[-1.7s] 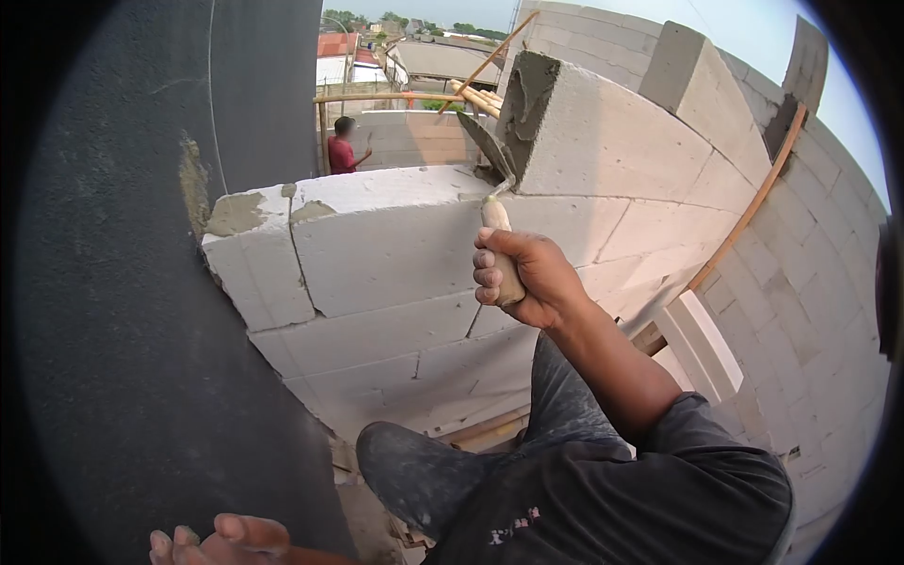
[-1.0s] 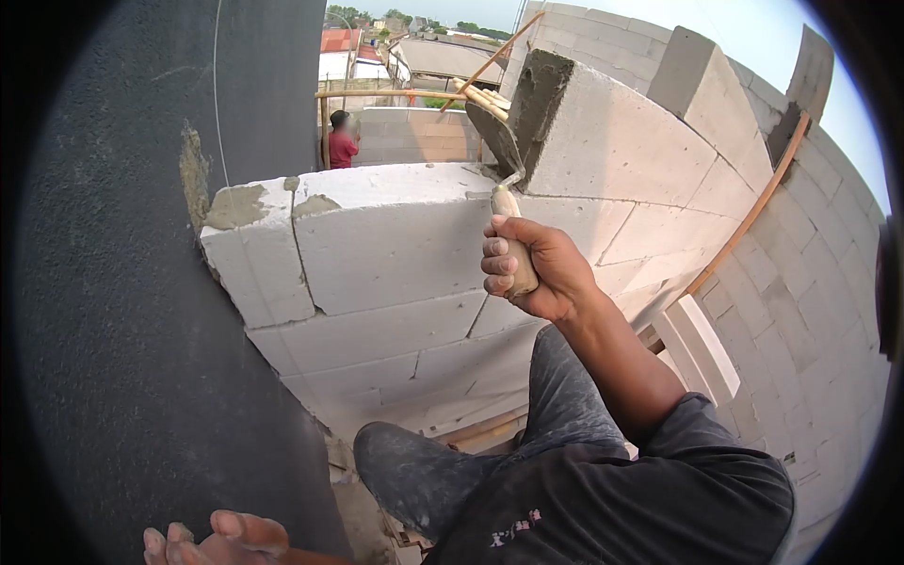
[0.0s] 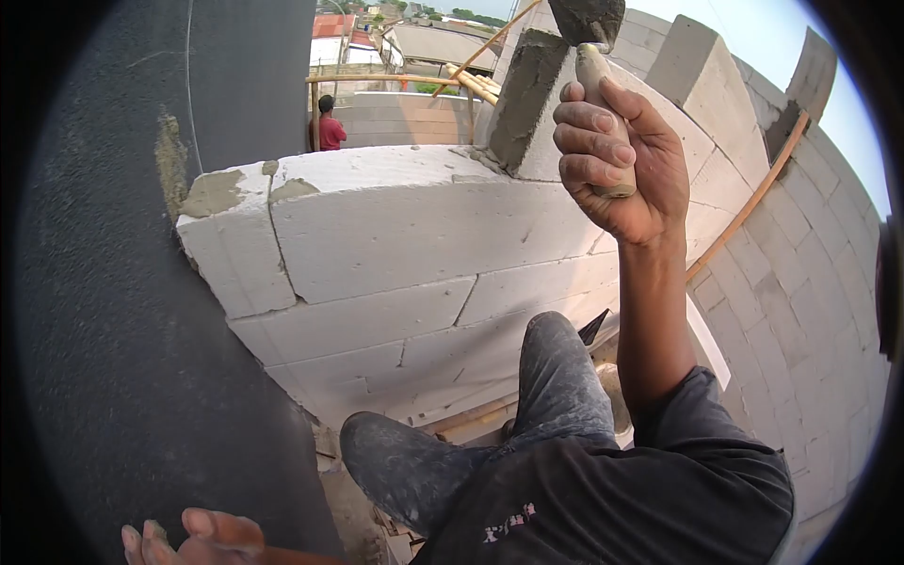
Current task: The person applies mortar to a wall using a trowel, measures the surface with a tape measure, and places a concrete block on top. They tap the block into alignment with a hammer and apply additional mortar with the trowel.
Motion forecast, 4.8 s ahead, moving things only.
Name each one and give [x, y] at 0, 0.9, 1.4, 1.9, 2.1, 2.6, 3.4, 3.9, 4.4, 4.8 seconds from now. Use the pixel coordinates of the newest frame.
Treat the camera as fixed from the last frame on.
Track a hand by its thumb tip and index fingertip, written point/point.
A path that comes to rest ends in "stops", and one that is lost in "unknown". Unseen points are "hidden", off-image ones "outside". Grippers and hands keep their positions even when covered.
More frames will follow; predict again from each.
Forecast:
steel trowel with wooden handle: [593, 49] [617, 161] [653, 339] [642, 378] [637, 391] [636, 402] [612, 427] [617, 414] [624, 412] [653, 402]
mortar bucket: [612, 391] [612, 391] [612, 391] [612, 391] [612, 391] [616, 395] [627, 409] [627, 410] [617, 405] [616, 394]
left hand: [196, 520]/[147, 522] [192, 495]/[142, 512] [149, 447]/[129, 478] unknown
right hand: [608, 90]/[576, 92] [630, 260]/[608, 266] [675, 379]/[679, 374] unknown

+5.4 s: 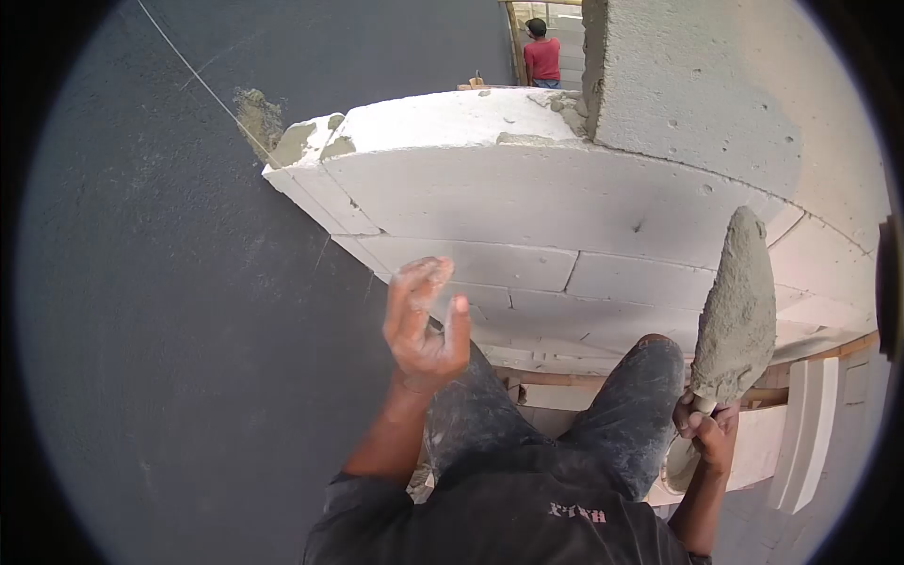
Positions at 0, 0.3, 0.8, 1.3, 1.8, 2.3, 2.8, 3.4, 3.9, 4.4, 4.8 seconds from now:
steel trowel with wooden handle: [732, 332] [424, 126] [310, 134] [461, 128] [539, 161] [505, 156] [527, 184] [347, 141] [506, 131] [572, 268] [443, 220]
left hand: [457, 303]/[451, 272] [167, 326]/[134, 333] [177, 307]/[138, 309] [180, 307]/[138, 312] [182, 304]/[144, 309] [185, 309]/[145, 315] [190, 318]/[150, 321] [193, 319]/[156, 315] [195, 315]/[158, 315] [197, 318]/[160, 317] [202, 324]/[163, 318]
right hand: [695, 417]/[693, 400] [551, 213]/[561, 186] [373, 64]/[370, 56] [599, 115]/[586, 92] [746, 232]/[734, 190] [675, 183]/[647, 142] [691, 238]/[730, 265] [427, 122]/[426, 86] [656, 204]/[673, 208] [716, 438]/[734, 429] [605, 341]/[631, 335]

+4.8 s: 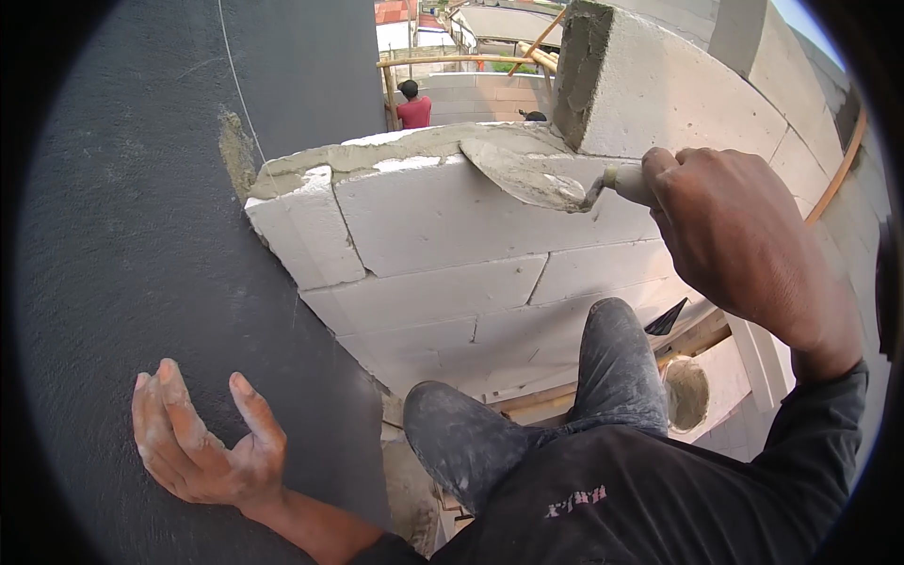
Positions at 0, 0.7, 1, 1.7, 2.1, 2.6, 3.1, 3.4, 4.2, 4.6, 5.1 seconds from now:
steel trowel with wooden handle: [554, 184] [737, 356] [714, 400] [696, 414] [676, 425] [680, 410] [690, 408] [725, 399] [485, 231] [296, 238] [239, 150]
mortar bucket: [685, 394] [685, 394] [685, 394] [692, 400] [691, 410] [695, 407] [686, 398] [683, 389] [683, 367] stops
left hand: [219, 379]/[167, 364] [502, 305]/[479, 269] [704, 331]/[693, 319] [685, 375]/[682, 369] [689, 382]/[692, 377] [692, 379]/[691, 374] [677, 365]/[674, 363] [673, 360]/[666, 356] [144, 79]/[175, 30] outside outside
right hand: [680, 201]/[687, 195] [760, 390]/[761, 389] [734, 417]/[738, 423] [718, 421]/[720, 421] [692, 446]/[695, 442] [681, 431]/[679, 438] [677, 434]/[675, 436] [707, 424]/[705, 426] [542, 310]/[532, 301] [383, 312]/[381, 304] [267, 238]/[288, 210]

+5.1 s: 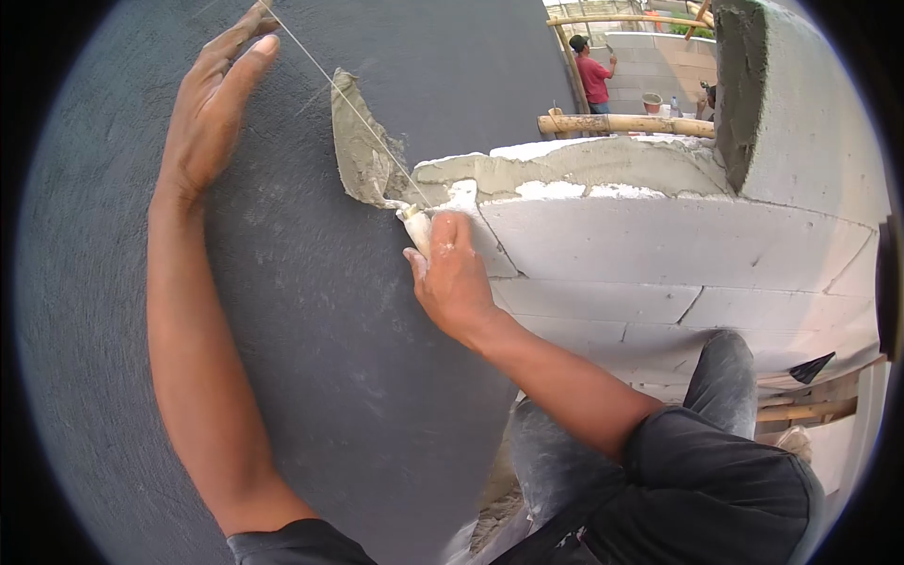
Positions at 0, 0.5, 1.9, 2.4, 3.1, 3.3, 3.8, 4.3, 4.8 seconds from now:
steel trowel with wooden handle: [376, 169] [347, 242] [380, 242] [334, 199] [326, 173] [341, 186] [496, 349] [802, 397] [812, 487]
left hand: [274, 53]/[261, 11] [279, 48]/[265, 10] [284, 57]/[267, 16] [278, 54]/[268, 10] [281, 53]/[270, 10] [285, 53]/[273, 15] [279, 70]/[265, 49] [238, 150]/[222, 139] [777, 332]/[769, 303]
right hand: [412, 252]/[432, 227] [409, 310]/[431, 289] [375, 315]/[396, 307] [329, 272]/[349, 266] [330, 255]/[356, 239] [354, 281]/[374, 263] [579, 415]/[577, 381] [804, 470]/[815, 447] unknown

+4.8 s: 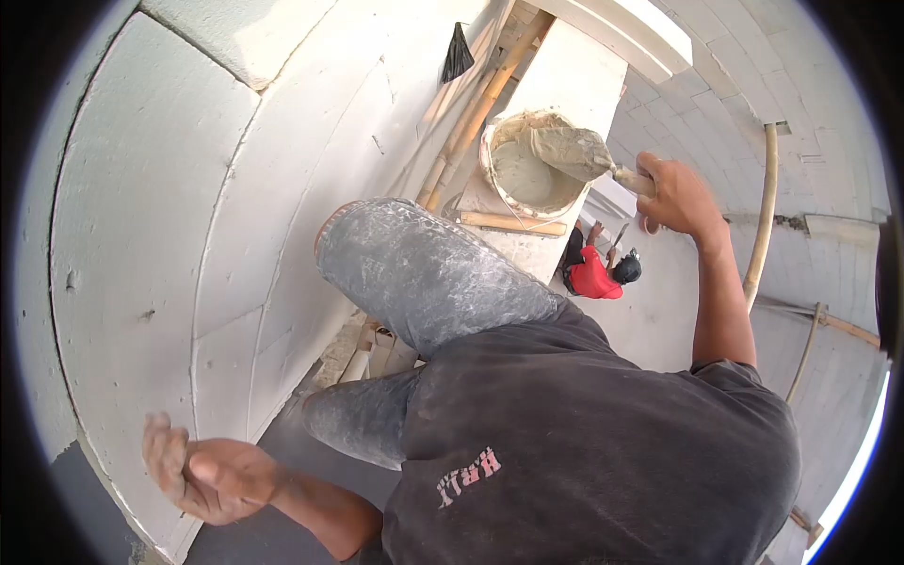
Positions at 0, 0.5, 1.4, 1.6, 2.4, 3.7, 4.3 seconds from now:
steel trowel with wooden handle: [586, 158] [568, 155] [564, 210] [563, 210] [551, 201] [213, 421] hidden
mortar bucket: [533, 167] [540, 162] [563, 181] [562, 189] [562, 169] outside outside
left hand: [187, 411]/[165, 382] [487, 128]/[465, 126] [529, 158]/[532, 142] [531, 164]/[539, 146] [517, 153]/[521, 138] unknown
right hand: [652, 198]/[652, 182] [623, 182]/[621, 170] [623, 208]/[619, 204] [607, 225]/[606, 218] [556, 252]/[556, 257] [308, 459]/[297, 441] outside

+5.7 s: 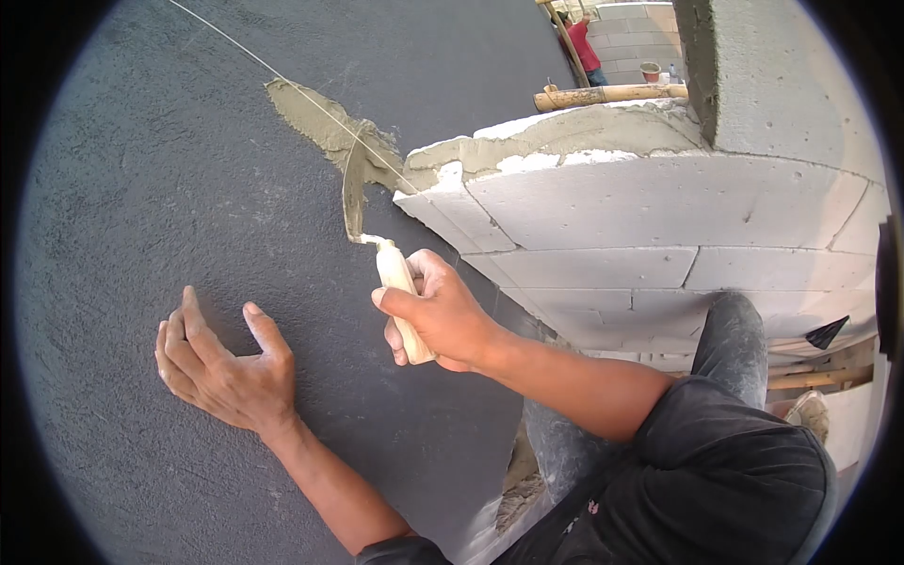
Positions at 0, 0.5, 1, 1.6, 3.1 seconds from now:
steel trowel with wooden handle: [362, 226] [375, 235] [435, 275] [426, 272] [441, 300]
left hand: [240, 313]/[189, 290] [242, 311]/[190, 288] [233, 312]/[187, 297] [249, 314]/[202, 308] [271, 311]/[229, 314]
right hand: [375, 293]/[394, 282] [390, 300]/[407, 288] [464, 332]/[470, 320] [459, 325]/[462, 318] [454, 347]/[456, 340]

